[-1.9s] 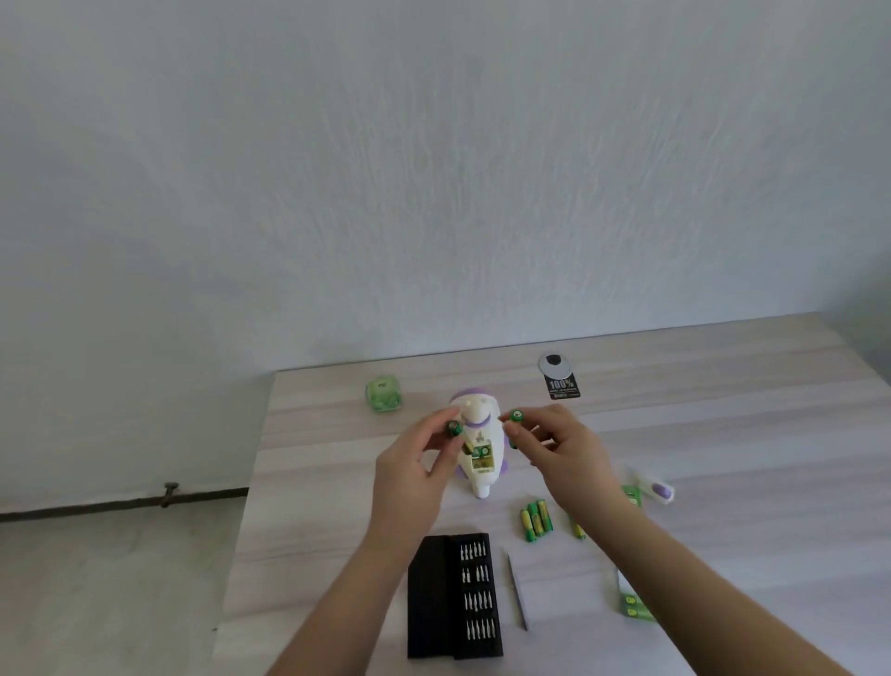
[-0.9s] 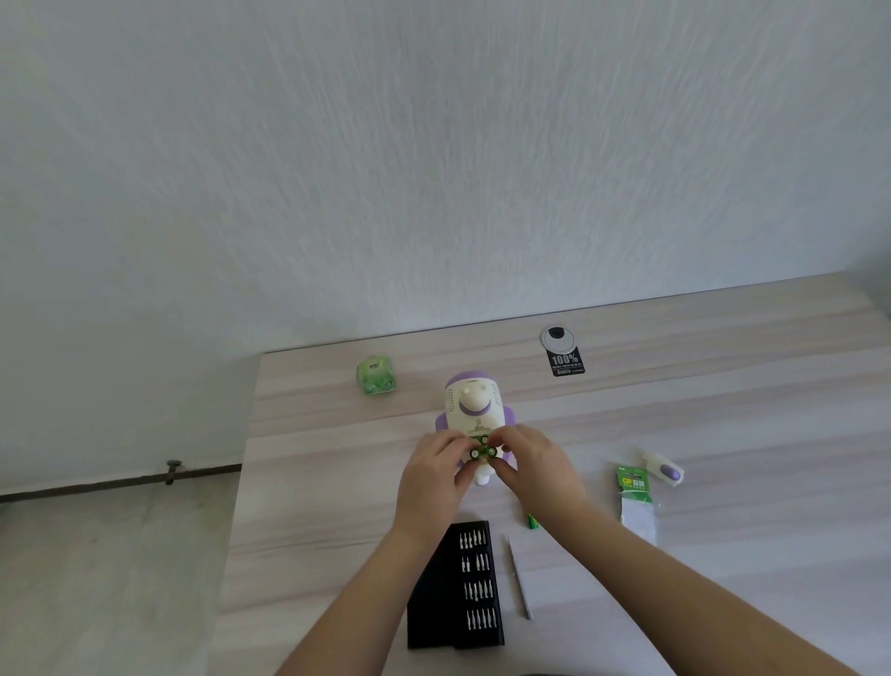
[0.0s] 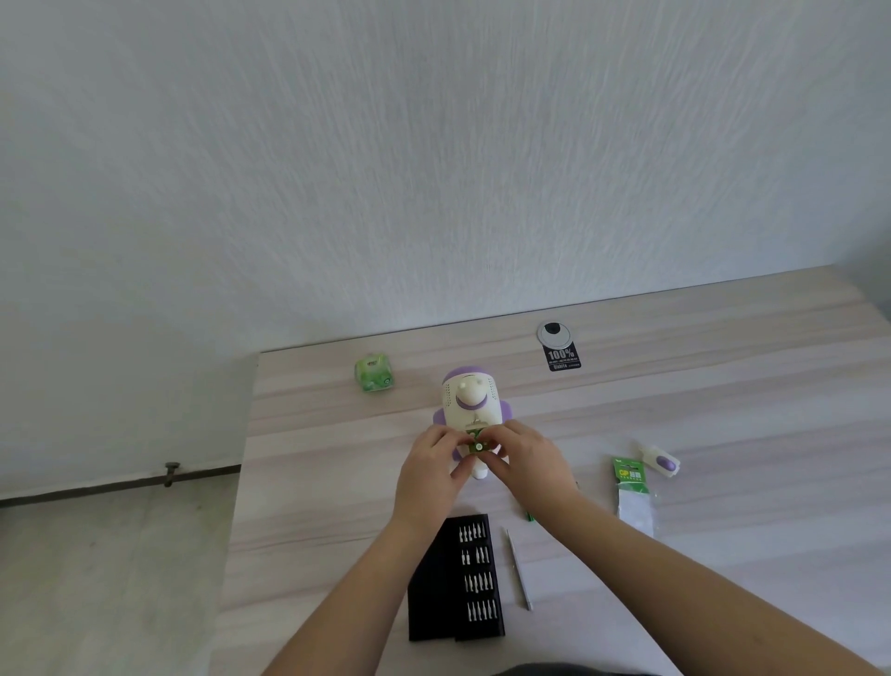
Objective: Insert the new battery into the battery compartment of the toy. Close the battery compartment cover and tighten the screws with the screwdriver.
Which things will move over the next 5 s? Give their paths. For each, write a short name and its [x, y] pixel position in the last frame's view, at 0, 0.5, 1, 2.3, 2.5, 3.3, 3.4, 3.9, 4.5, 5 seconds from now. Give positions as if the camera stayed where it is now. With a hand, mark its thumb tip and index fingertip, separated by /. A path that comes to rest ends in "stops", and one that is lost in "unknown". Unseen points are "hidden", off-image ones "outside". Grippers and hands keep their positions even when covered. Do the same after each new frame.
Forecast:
white and purple toy: [472, 415] [472, 415] [471, 419] [488, 456] [487, 456] [480, 456] [480, 456] [484, 450] [489, 445] [490, 440]
green AA battery: [471, 447] [471, 444] [493, 465] [493, 465] [493, 465] [493, 465] [493, 465] [493, 465] hidden hidden
green AA battery: [480, 446] [481, 442] [500, 457] [500, 457] [500, 457] [500, 457] [500, 457] [500, 457] hidden hidden
white and purple battery cover: [660, 460] [660, 460] [660, 460] [660, 460] [660, 460] [660, 450] [658, 455] [640, 419] [510, 440] [510, 436]
left hand: [473, 460]/[472, 443] [472, 461]/[466, 428] [453, 455]/[447, 420] [475, 470]/[463, 413] [478, 470]/[462, 417] [479, 465]/[470, 416] [480, 464]/[470, 416] [485, 463]/[468, 417] [496, 448]/[487, 414] [501, 449]/[491, 417]
right hand: [479, 448]/[482, 439] [478, 463]/[483, 448] [484, 431]/[496, 400] [534, 455]/[520, 437] [543, 458]/[529, 443] [663, 456]/[656, 438] [667, 460]/[658, 447] [634, 416]/[633, 407] [516, 441]/[514, 434] [512, 437]/[511, 434]

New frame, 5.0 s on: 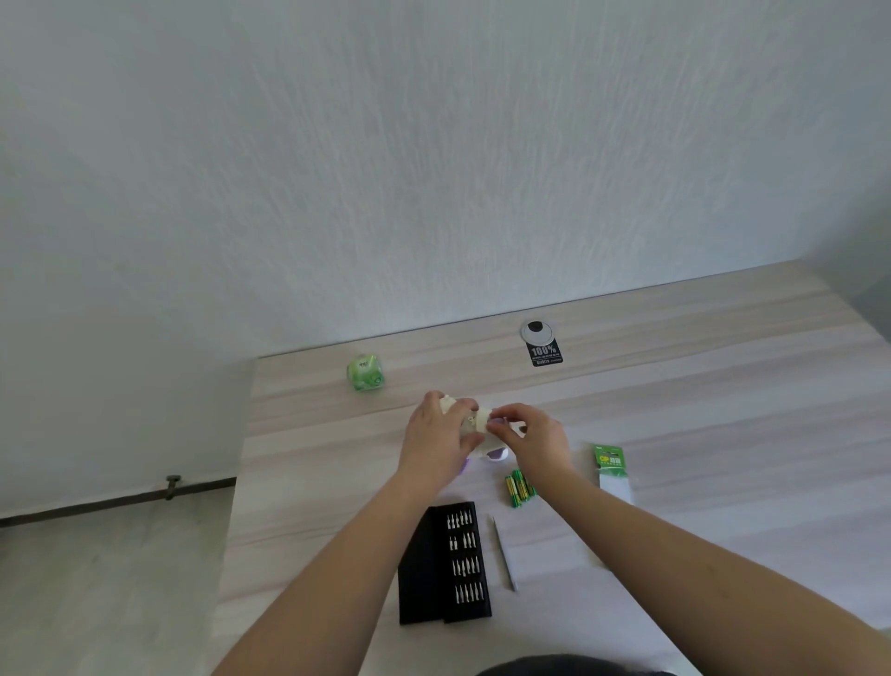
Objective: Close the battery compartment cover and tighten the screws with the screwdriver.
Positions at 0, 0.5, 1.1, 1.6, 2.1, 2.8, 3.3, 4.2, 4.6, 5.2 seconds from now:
left hand: [482, 434]/[473, 405] [479, 444]/[469, 402] [480, 442]/[470, 402] [480, 441]/[469, 400] [480, 439]/[470, 399] [479, 440]/[471, 396] [473, 419]/[470, 403] [478, 417]/[474, 406] [477, 417]/[474, 405] [474, 445]/[473, 389]
right hand: [491, 422]/[491, 419] [494, 420]/[492, 419] [495, 418]/[495, 417] [494, 418]/[495, 419] [495, 416]/[499, 419] [498, 418]/[508, 424] [495, 427]/[501, 431] [493, 415]/[492, 411] [494, 415]/[491, 411] [472, 419]/[479, 417]

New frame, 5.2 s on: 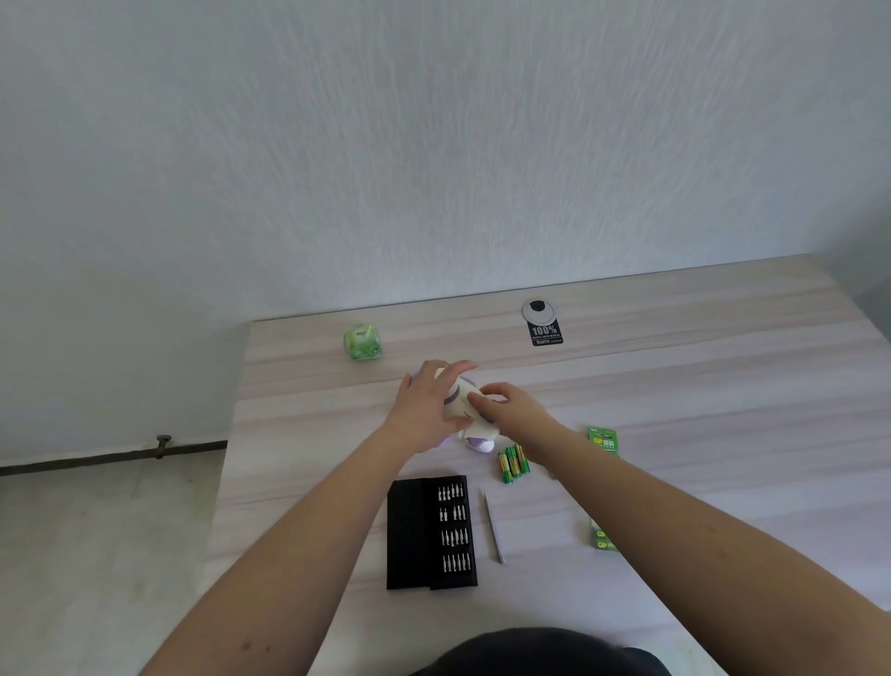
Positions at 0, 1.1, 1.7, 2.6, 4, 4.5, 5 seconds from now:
left hand: [471, 420]/[473, 363] [467, 429]/[445, 375] [469, 428]/[444, 373] [468, 424]/[443, 372] [460, 436]/[443, 374] [465, 430]/[442, 370] [455, 412]/[413, 377]
right hand: [470, 394]/[476, 393] [461, 398]/[474, 387] [472, 392]/[472, 392] [465, 391]/[470, 386] [477, 409]/[483, 389] [474, 405]/[478, 389] [470, 413]/[478, 395]

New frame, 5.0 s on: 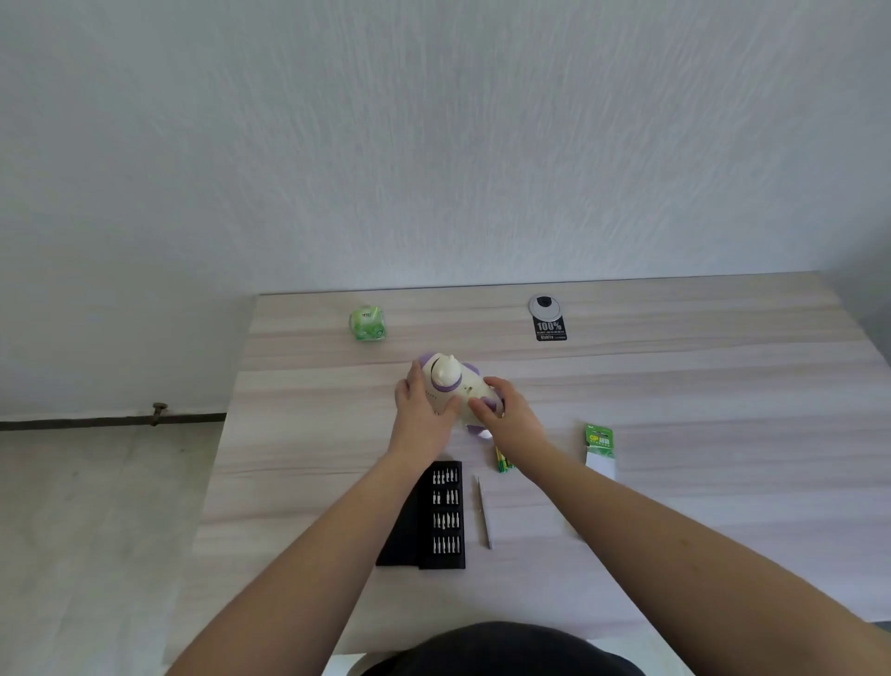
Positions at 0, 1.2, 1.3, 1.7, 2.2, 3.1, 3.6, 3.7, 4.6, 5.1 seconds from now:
white and purple toy: [458, 390] [470, 377] stops
silver screwdriver: [484, 514] [484, 514] [484, 514] [484, 514] [484, 514] [484, 514] [496, 509] [499, 508] [503, 500] [492, 446]
left hand: [457, 397]/[417, 360] [471, 385]/[455, 333] [469, 384]/[455, 332] [471, 382]/[459, 328] [466, 380]/[453, 333] [445, 493]/[437, 501] [467, 518]/[461, 512] [473, 514]/[470, 505] [475, 487]/[476, 489] [429, 420]/[426, 409]
right hand: [472, 399]/[481, 383] [479, 378]/[483, 366] [478, 378]/[484, 366] [484, 378]/[490, 370] [483, 377]/[494, 370] [474, 526]/[495, 509] [493, 518]/[505, 513] [497, 517]/[508, 512] [504, 511]/[506, 506] [497, 461]/[489, 456]

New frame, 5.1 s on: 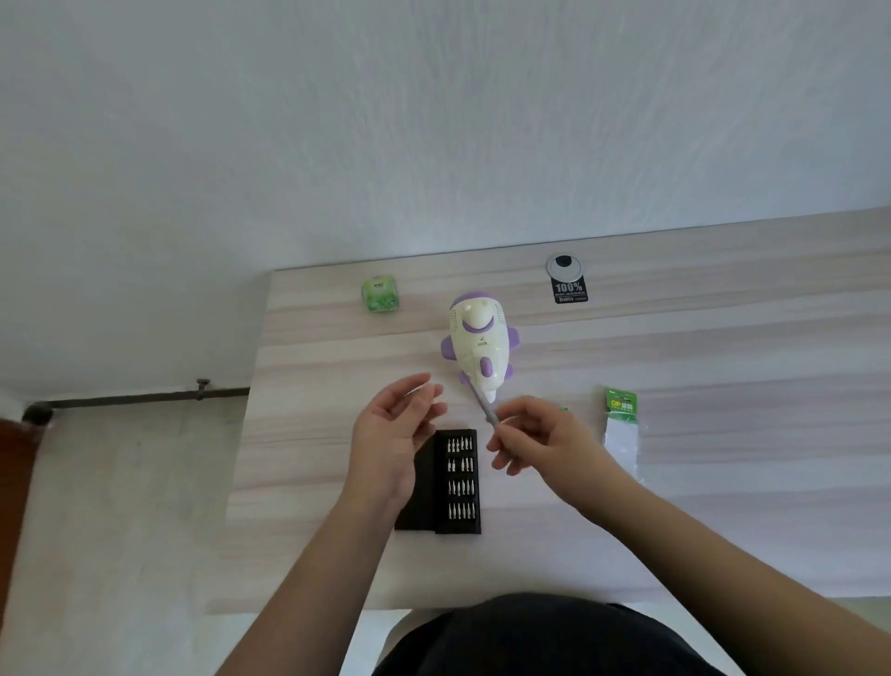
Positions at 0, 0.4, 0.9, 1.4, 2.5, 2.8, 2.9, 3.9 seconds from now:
silver screwdriver: [490, 414] [438, 359] [396, 366] [428, 382] [462, 338] [453, 331] [446, 331] [492, 344]
tiny screw: hidden [399, 305] [335, 275] [358, 296] [403, 284] [407, 283] [404, 284] [462, 310]
left hand: [429, 389]/[425, 377] [378, 300]/[381, 297] [319, 276]/[348, 284] [353, 284]/[388, 296] [393, 275]/[416, 281] [397, 273]/[412, 277] [393, 275]/[414, 279] [427, 342]/[414, 314]
right hand: [498, 429]/[490, 425] [461, 381]/[447, 374] [430, 384]/[408, 384] [463, 400]/[440, 393] [478, 345]/[458, 335] [472, 335]/[448, 328] [467, 335]/[441, 325] [505, 358]/[495, 342]

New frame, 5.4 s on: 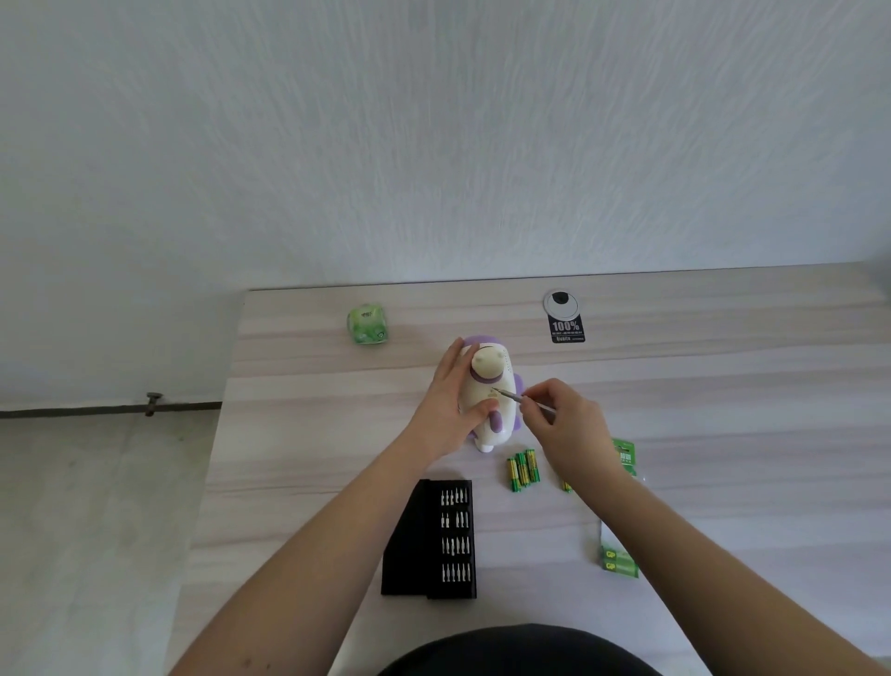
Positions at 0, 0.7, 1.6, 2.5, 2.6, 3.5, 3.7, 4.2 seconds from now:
silver screwdriver: [526, 401] [522, 407] [510, 390] [495, 384] [493, 385] [492, 389] [491, 391] hidden
right hand: [527, 400]/[524, 405] [524, 406]/[523, 410] [519, 384]/[517, 381] [502, 374]/[499, 371] [504, 375]/[501, 375] [508, 383]/[492, 371] [514, 373]/[512, 382] [511, 375]/[506, 382]

